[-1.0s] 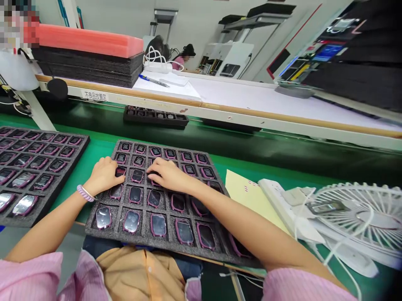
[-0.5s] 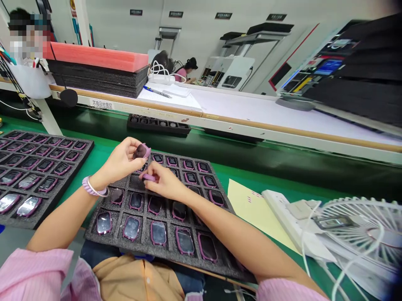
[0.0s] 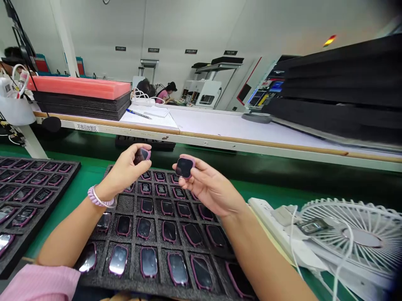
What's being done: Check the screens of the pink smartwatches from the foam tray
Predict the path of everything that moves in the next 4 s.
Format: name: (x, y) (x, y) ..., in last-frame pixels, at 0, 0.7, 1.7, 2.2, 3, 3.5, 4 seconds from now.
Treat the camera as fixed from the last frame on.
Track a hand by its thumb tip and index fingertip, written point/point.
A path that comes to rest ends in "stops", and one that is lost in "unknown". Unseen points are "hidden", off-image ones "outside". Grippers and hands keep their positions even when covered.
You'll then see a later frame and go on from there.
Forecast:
pink smartwatch: (142, 156) (138, 146) (136, 151) (136, 150) stops
pink smartwatch: (185, 166) (188, 152) (183, 157) (184, 157) (186, 157) (184, 158) (183, 160)
left hand: (150, 162)/(151, 149) (145, 149)/(143, 133) (144, 157)/(143, 141) (144, 156)/(143, 141) (141, 153)/(139, 138) stops
right hand: (187, 168)/(179, 157) (193, 153)/(184, 143) (187, 156)/(181, 143) (187, 156)/(183, 145) (189, 155)/(184, 145) (189, 156)/(185, 146) (187, 159)/(183, 148)

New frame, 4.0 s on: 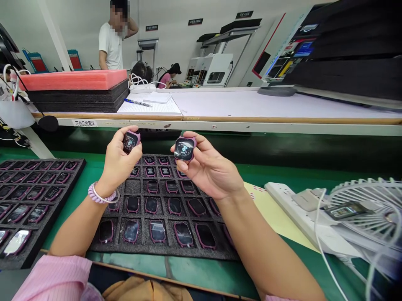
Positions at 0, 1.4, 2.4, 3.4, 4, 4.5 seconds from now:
pink smartwatch: (131, 141) (150, 146) (154, 151) stops
pink smartwatch: (184, 149) (176, 152) stops
left hand: (141, 145)/(137, 130) (149, 144)/(150, 132) (159, 155)/(154, 141) (157, 150)/(156, 144) (158, 154)/(157, 144) (160, 155)/(157, 143)
right hand: (189, 147)/(184, 135) (175, 154)/(171, 142) (174, 159)/(172, 144) (178, 151)/(173, 146) (175, 158)/(174, 144) (174, 157)/(172, 143)

